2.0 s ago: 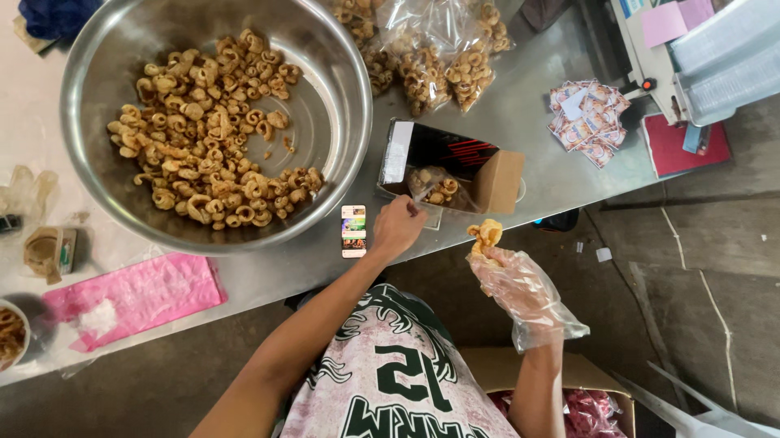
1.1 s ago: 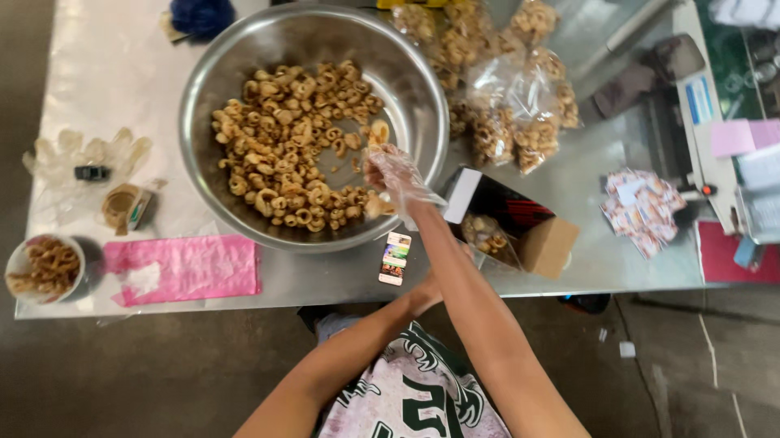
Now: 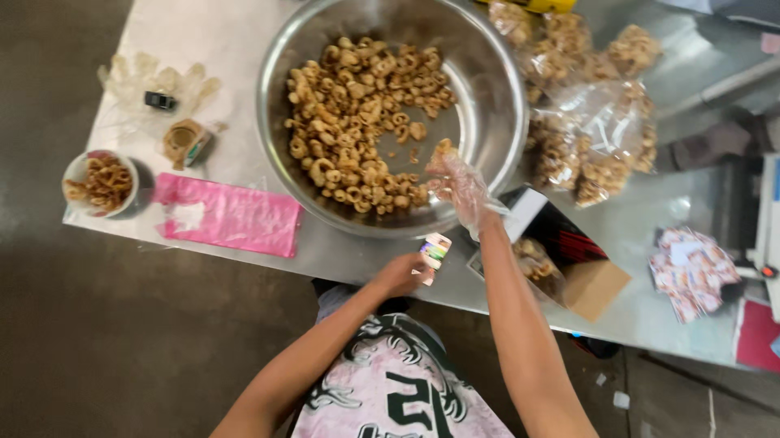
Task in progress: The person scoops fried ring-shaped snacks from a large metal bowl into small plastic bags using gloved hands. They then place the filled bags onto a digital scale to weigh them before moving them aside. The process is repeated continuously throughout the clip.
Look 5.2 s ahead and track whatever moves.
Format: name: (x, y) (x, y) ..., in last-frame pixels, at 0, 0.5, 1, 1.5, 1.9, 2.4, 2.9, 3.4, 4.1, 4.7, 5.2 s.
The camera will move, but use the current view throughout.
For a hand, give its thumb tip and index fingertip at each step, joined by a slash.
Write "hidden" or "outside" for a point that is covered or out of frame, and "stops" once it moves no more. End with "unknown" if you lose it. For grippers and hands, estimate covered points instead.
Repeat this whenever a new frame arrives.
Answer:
clear plastic bag of fried snacks: (534, 262) (534, 262) (534, 262) (534, 262) (534, 262) (534, 262) (534, 262) (536, 260) (552, 250) stops
handful of fried ring snacks: hidden hidden (424, 210) (550, 318) (529, 275) hidden hidden hidden hidden hidden hidden
left hand: (430, 278)/(427, 273) (276, 297)/(278, 298) (313, 262)/(313, 260) (401, 257)/(401, 259) (429, 256)/(432, 258) (407, 187)/(419, 225) (498, 266)/(512, 250) (494, 289)/(542, 243) (299, 294)/(295, 281) (251, 279)/(251, 270) (319, 254)/(321, 248)
right hand: (451, 164)/(439, 171) (387, 205)/(393, 205) (426, 208)/(431, 202) (547, 320)/(562, 314) (554, 308)/(568, 301) (577, 343)/(580, 338) (580, 343)/(580, 339) (577, 354)/(576, 349) (411, 196)/(411, 192) (384, 186)/(387, 174) (551, 286)/(558, 287)

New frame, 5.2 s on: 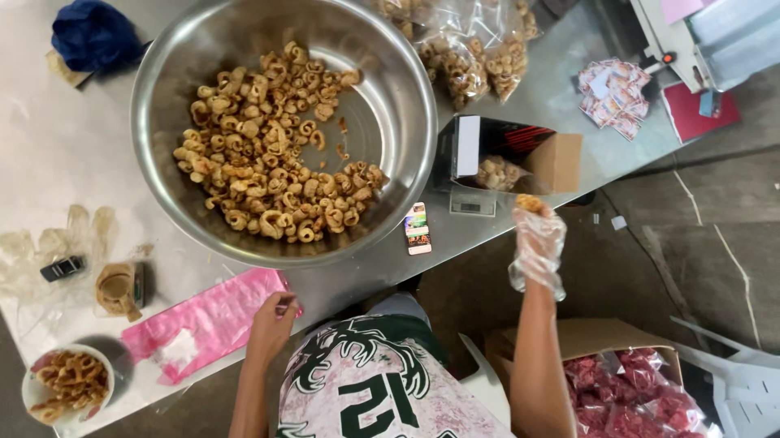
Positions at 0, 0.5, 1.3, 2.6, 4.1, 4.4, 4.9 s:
clear plastic bag of fried snacks: (500, 174) (500, 174) (500, 174) (500, 174) outside outside outside
left hand: (295, 304)/(293, 296) (280, 329)/(278, 322) (251, 353)/(250, 348) (364, 269)/(361, 260) outside (514, 35)/(512, 39) (233, 239)/(226, 240)
right hand: (514, 207)/(521, 203) (374, 209)/(374, 211) (341, 201)/(341, 202) (542, 199)/(523, 197) (600, 239)/(589, 237) (580, 235)/(571, 235) (573, 147)/(555, 152)

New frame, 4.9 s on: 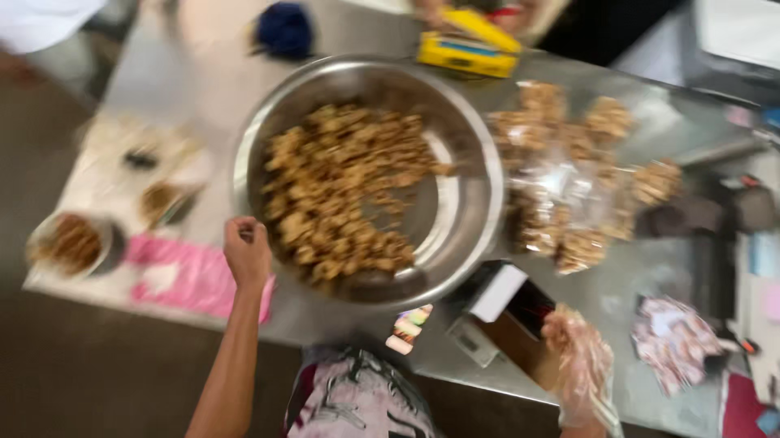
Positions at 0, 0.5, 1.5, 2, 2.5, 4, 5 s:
clear plastic bag of fried snacks: hidden hidden hidden (244, 273) (252, 276) (209, 258) (250, 171)
left hand: (264, 228)/(258, 225) (271, 276)/(249, 266) (254, 283)/(248, 277) (255, 280)/(252, 285) (261, 283)/(261, 287) (217, 250)/(215, 259) (251, 175)/(263, 162)
right hand: (572, 323)/(556, 318) (403, 318)/(405, 318) (306, 236)/(309, 211) (318, 258)/(330, 245) (362, 222)/(349, 227) (422, 251)/(427, 252) (365, 176)/(345, 167)

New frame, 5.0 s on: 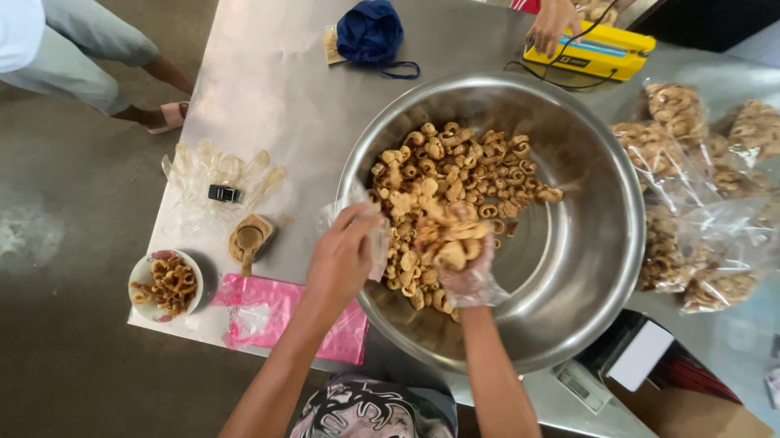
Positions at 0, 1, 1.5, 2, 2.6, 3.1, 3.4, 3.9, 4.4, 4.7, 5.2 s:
clear plastic bag of fried snacks: (362, 231) (396, 231) (430, 239) (401, 249) (385, 229) (403, 234) (426, 249) (455, 292) (462, 304) (452, 288) (452, 279)
handful of fried ring snacks: (451, 237) (533, 248) (478, 262) (422, 260) hidden hidden hidden hidden hidden hidden hidden
handful of fried ring snacks: hidden hidden hidden hidden (417, 243) (499, 277) (512, 293) (517, 298) (476, 317) hidden hidden
left hand: (364, 236)/(377, 219) (461, 269)/(474, 218) (454, 267)/(457, 210) (379, 269)/(387, 212) (362, 254)/(365, 210) (411, 276)/(417, 216) (435, 281)/(455, 247) (448, 303)/(471, 250) (449, 302)/(459, 241) (436, 303)/(453, 239) (421, 279)/(444, 252)
right hand: (488, 226)/(458, 209) (577, 268)/(568, 232) (547, 264)/(521, 225) (521, 224)/(511, 226) (433, 222)/(409, 226) (550, 264)/(503, 239) (570, 301)/(526, 259) (575, 313)/(541, 272) (524, 290)/(517, 258) (456, 268)/(468, 261) (517, 277)/(507, 255)

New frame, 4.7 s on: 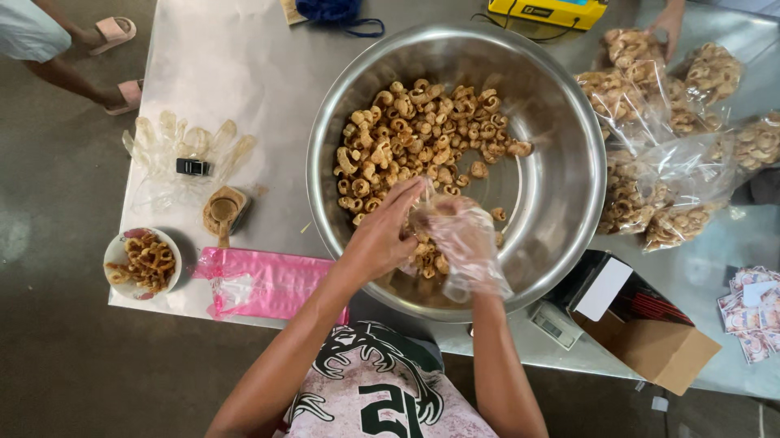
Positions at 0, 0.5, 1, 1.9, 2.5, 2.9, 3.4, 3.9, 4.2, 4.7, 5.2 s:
clear plastic bag of fried snacks: (420, 225) (420, 217) (376, 214) (351, 217) (405, 209) (409, 194) (380, 195) (363, 211) (357, 215) (360, 204) (390, 193)
handful of fried ring snacks: hidden hidden hidden (396, 189) (445, 185) (423, 180) (376, 193) hidden hidden hidden hidden
handful of fried ring snacks: hidden hidden hidden hidden hidden hidden hidden hidden (377, 171) (428, 148) (438, 176)
left hand: (407, 241)/(418, 179) (391, 220)/(411, 193) (352, 214)/(359, 183) (323, 230)/(326, 189) (392, 209)/(396, 170) (395, 216)/(392, 168) (366, 229)/(353, 171) (340, 253)/(333, 194) (332, 261)/(329, 200) (352, 235)/(337, 178) (395, 220)/(382, 156)
right hand: (425, 211)/(436, 205) (478, 207)/(469, 192) (475, 217)/(460, 220) (421, 174)/(395, 170) (486, 179)/(457, 157) (455, 166)/(442, 149) (500, 156)/(494, 162) (410, 161)/(389, 158) (396, 159)/(375, 156) (455, 133)/(427, 125) (487, 167)/(473, 149)

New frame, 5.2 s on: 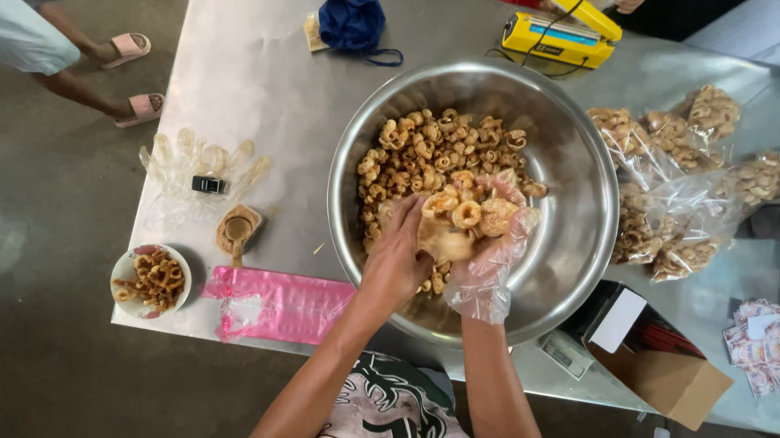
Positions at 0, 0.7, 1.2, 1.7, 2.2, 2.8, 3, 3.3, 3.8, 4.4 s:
clear plastic bag of fried snacks: (420, 231) (435, 228) (405, 219) (403, 207) (413, 208) (430, 246) (435, 252) (440, 246) (589, 332) (711, 394)
handful of fried ring snacks: (467, 214) (435, 223) hidden hidden hidden hidden hidden hidden hidden hidden
handful of fried ring snacks: hidden hidden hidden hidden (498, 236) (483, 235) (455, 240) hidden hidden hidden
left hand: (425, 258)/(414, 195) (433, 256)/(418, 196) (401, 256)/(385, 195) (394, 258)/(374, 186) (417, 255)/(401, 181) (425, 286)/(419, 208) (429, 287)/(424, 209) (435, 276)/(439, 213) (563, 314)/(630, 295) (724, 368)/(777, 406)
right hand: (519, 210)/(500, 189) (518, 221)/(494, 197) (464, 227)/(445, 231) (410, 228)/(391, 230) (527, 220)/(493, 203) (523, 234)/(503, 204) (509, 232)/(493, 217) (543, 247)/(527, 233) (659, 366)/(637, 361) outside

